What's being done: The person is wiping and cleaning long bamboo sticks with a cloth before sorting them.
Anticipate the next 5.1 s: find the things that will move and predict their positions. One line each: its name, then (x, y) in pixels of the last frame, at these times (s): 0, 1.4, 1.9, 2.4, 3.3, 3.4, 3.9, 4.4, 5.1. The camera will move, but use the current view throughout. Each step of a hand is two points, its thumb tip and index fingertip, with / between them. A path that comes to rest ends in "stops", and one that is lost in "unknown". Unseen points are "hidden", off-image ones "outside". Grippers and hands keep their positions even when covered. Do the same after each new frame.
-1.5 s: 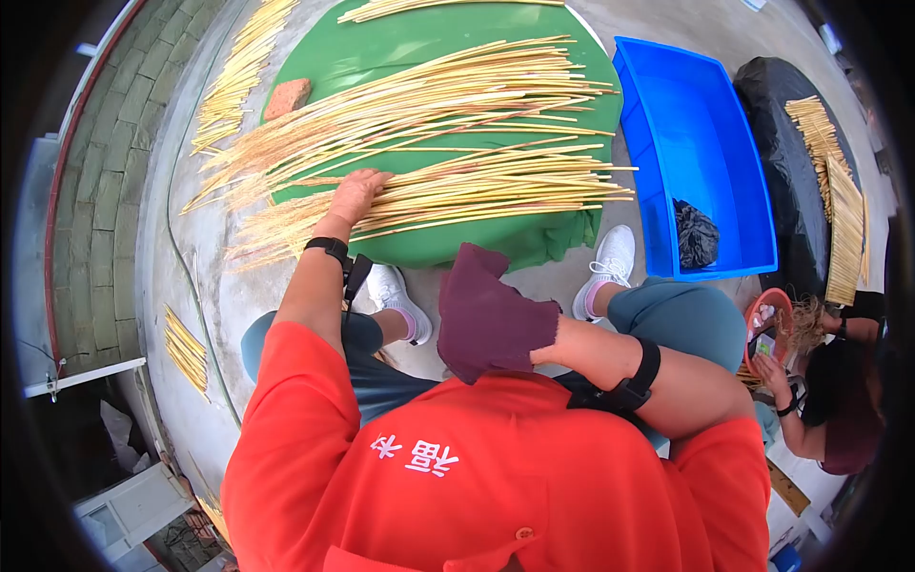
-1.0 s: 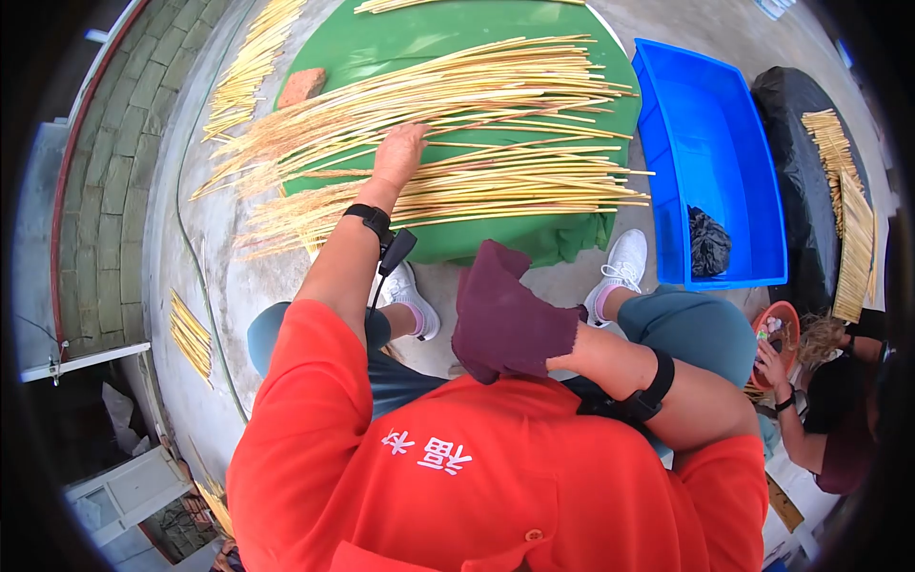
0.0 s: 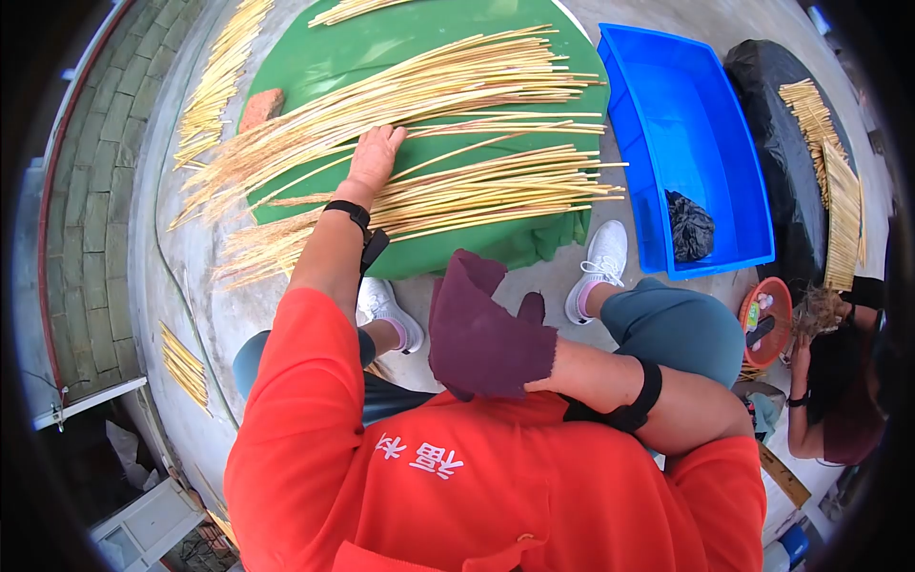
maroon cloth: (486, 335) (480, 306) (550, 181) (513, 218) (728, 128) (659, 124) (514, 149) (572, 139) (771, 181)
small bunch of bamboo sticks: (407, 132) (452, 124) (490, 163) (521, 165) (236, 82) (339, 56) (513, 106) (483, 132) (376, 133)
left hand: (389, 140)/(402, 130) (441, 138)/(430, 130) (431, 213)/(418, 197) (440, 220)/(420, 221) (207, 190)/(203, 200) (273, 160)/(256, 176) (416, 178)/(411, 179) (370, 189)/(352, 191) (278, 212)/(270, 215)
right hand: (451, 371)/(443, 363) (458, 313)/(450, 302) (551, 111)/(513, 103) (474, 153)/(450, 131) (684, 72)/(675, 30) (596, 83)/(600, 53) (463, 130)/(465, 106) (613, 69)/(588, 64) (791, 138)/(777, 131)

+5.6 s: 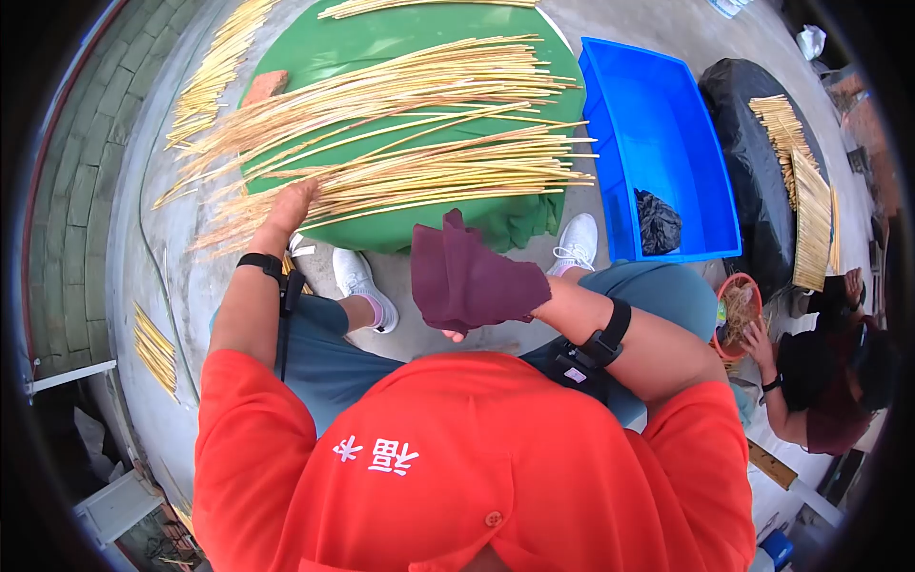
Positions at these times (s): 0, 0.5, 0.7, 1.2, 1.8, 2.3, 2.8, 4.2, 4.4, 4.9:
maroon cloth: (469, 279) (468, 281) (465, 279) (466, 265) (470, 269) (465, 260) (464, 270) (464, 269) (461, 263) (456, 245)
small bunch of bamboo sticks: hidden hidden hidden hidden hidden hidden (392, 120) (397, 117) (407, 106) (383, 24)
left hand: (311, 190)/(311, 187) (298, 187)/(304, 183) (297, 185)/(300, 177) (398, 143)/(395, 136) (403, 141)/(401, 129) (376, 137)/(377, 130) (371, 128)/(375, 121) (379, 116)/(383, 112) (371, 106)/(379, 100) (351, 42)/(344, 39)
right hand: (447, 327)/(432, 311) (450, 272)/(439, 254) (443, 265)/(436, 249) (450, 252)/(450, 235) (455, 263)/(449, 250) (455, 246)/(442, 229) (446, 265)/(442, 249) (450, 263)/(441, 256) (452, 251)/(444, 242) (462, 230)/(454, 210)

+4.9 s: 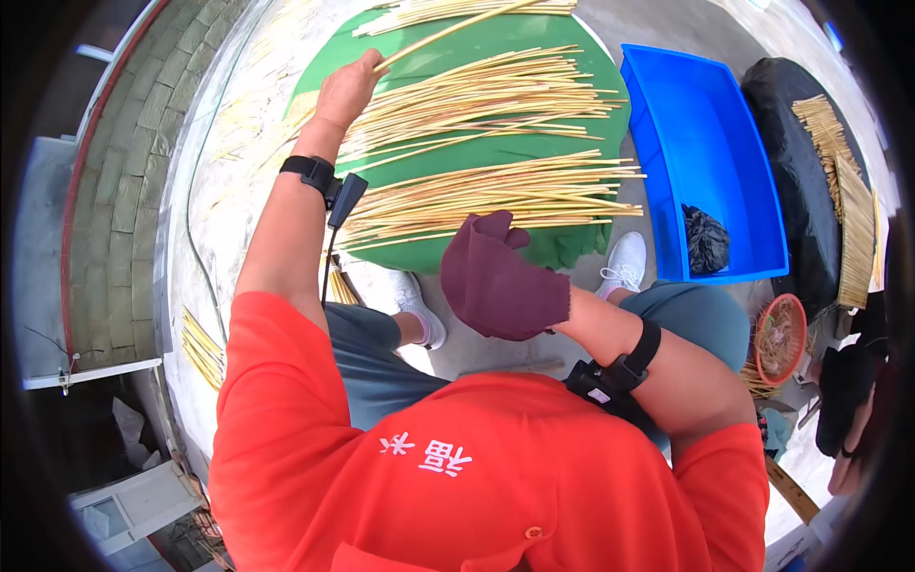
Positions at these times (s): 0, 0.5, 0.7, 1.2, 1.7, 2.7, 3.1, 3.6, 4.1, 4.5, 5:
maroon cloth: (497, 282) (544, 202) (594, 158) (620, 141) (735, 120) (727, 161) (657, 227) (524, 323) (521, 329) (532, 330) (519, 334)
small bunch of bamboo sticks: (415, 47) (562, 155) (560, 140) (519, 137) (349, 61) (438, 167) (448, 156) (464, 182) hidden hidden hidden
left hand: (384, 68)/(376, 66) (491, 201)/(490, 181) (473, 184)/(463, 190) (404, 183)/(374, 181) (298, 150)/(301, 172) (330, 199)/(324, 212) (398, 193)/(381, 196) (399, 199)/(396, 193) (386, 198)/(393, 187) (391, 192)/(398, 184) (395, 203)/(399, 189)
right hand: (504, 266)/(496, 247) (505, 162)/(489, 158) (554, 130)/(532, 113) (627, 91)/(607, 69) (685, 79)/(685, 55) (785, 131)/(763, 84) (665, 205)/(621, 227) (496, 369)/(487, 384) (489, 393)/(489, 383) (503, 369)/(495, 363) (497, 382)/(489, 373)

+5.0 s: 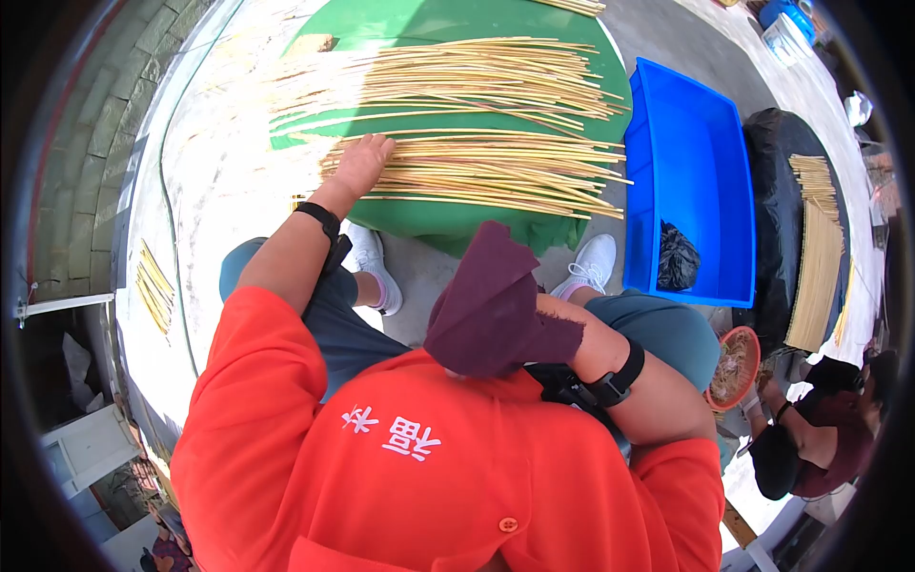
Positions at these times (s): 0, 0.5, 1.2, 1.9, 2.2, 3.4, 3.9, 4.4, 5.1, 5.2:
maroon cloth: (495, 307) (490, 306) (489, 292) (483, 296) (477, 282) (582, 202) (689, 198) (673, 195) (716, 224) (750, 224)
small bunch of bamboo sticks: hidden hidden (435, 107) (444, 48) outside (576, 178) (544, 136) (492, 67) (429, 109) (402, 96)
left hand: (379, 158)/(386, 145) (416, 114)/(425, 92) (427, 105)/(429, 100) (401, 60)/(412, 54) (380, 9)/(383, 2) (516, 184)/(503, 175) (424, 134)/(399, 132) (411, 101)/(393, 123) (354, 123)/(333, 133) (343, 118)/(320, 130)
right hand: (465, 353)/(456, 343) (481, 314)/(451, 310) (484, 292)/(449, 282) (468, 292)/(439, 293) (456, 276)/(434, 278) (552, 162)/(530, 151) (674, 194)/(694, 157) (621, 159)/(638, 122) (753, 170)/(762, 129) (762, 170)/(764, 134)

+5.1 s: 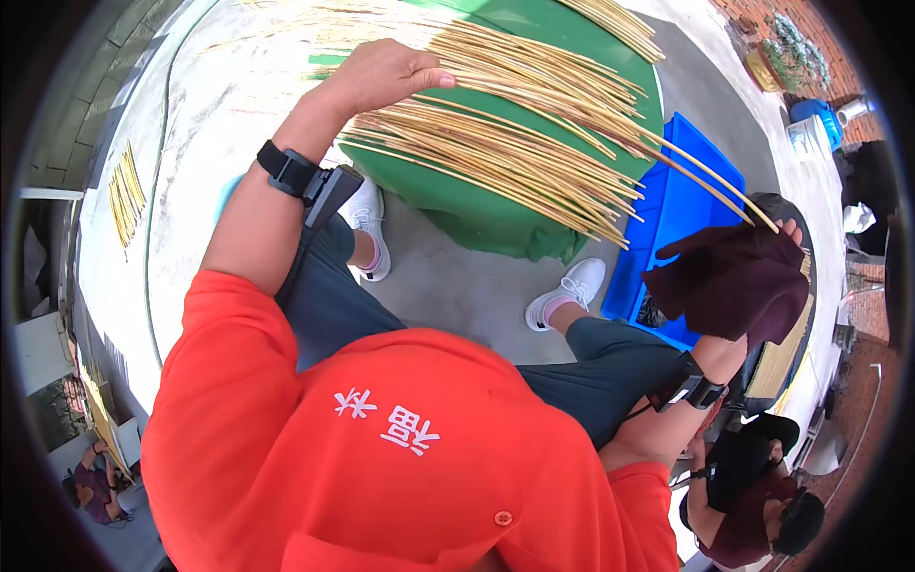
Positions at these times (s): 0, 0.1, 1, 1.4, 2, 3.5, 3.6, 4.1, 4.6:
maroon cloth: (732, 280) (759, 288) (507, 293) (505, 293) (505, 293) (487, 298) (482, 299) (505, 309) (536, 329)
small bunch of bamboo sticks: (543, 97) (502, 72) (503, 126) hidden hidden hidden hidden hidden hidden
large pile of bamboo sticks: (457, 146) (457, 146) (457, 146) (457, 146) (457, 146) (480, 150) (482, 148) (478, 144) (464, 144)
left hand: (455, 77)/(417, 79) (439, 67)/(400, 70) (450, 104)/(441, 98) (459, 108)/(455, 92) (453, 124)/(471, 108) (539, 165)/(542, 156) (546, 169)/(551, 158) (637, 251)/(652, 235) (636, 251)/(644, 227)
right hand: (774, 249)/(788, 221) (781, 251)/(789, 225) (492, 341)/(486, 330) (491, 320)/(474, 304) (493, 317)/(476, 304) (487, 311)/(470, 301) (485, 313)/(472, 301) (508, 328)/(494, 317) (525, 333)/(513, 320)

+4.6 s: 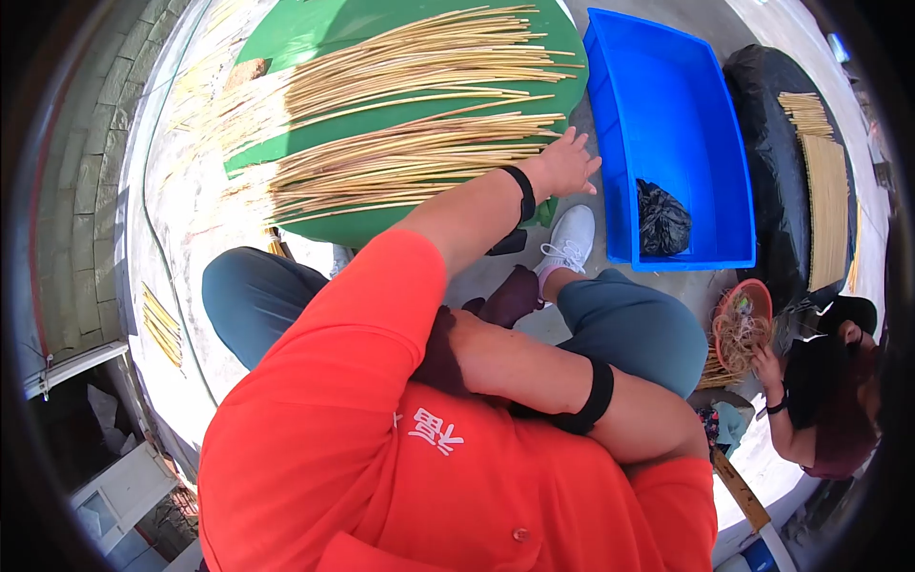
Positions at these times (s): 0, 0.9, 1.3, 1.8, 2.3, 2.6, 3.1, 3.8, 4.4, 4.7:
maroon cloth: (443, 352) (393, 349) (382, 345) (382, 344) (384, 344) (385, 347) (383, 345) (390, 339) (393, 340) (378, 323)
left hand: (594, 188)/(596, 155) (426, 152)/(411, 120) (426, 146)/(410, 114) (423, 144)/(413, 115) (424, 143)/(413, 125) (420, 133)/(412, 109) (415, 127)/(410, 108) (420, 126)/(397, 101) (372, 105)/(363, 88) (363, 104)/(364, 89)
right hand: (425, 362)/(416, 350) (404, 366)/(399, 358) (392, 365)/(385, 358) (398, 360)/(388, 354) (409, 364)/(404, 357) (415, 362)/(412, 360) (420, 361)/(417, 359) (409, 357)/(403, 351) (416, 358)/(414, 357) (422, 349)/(419, 347)

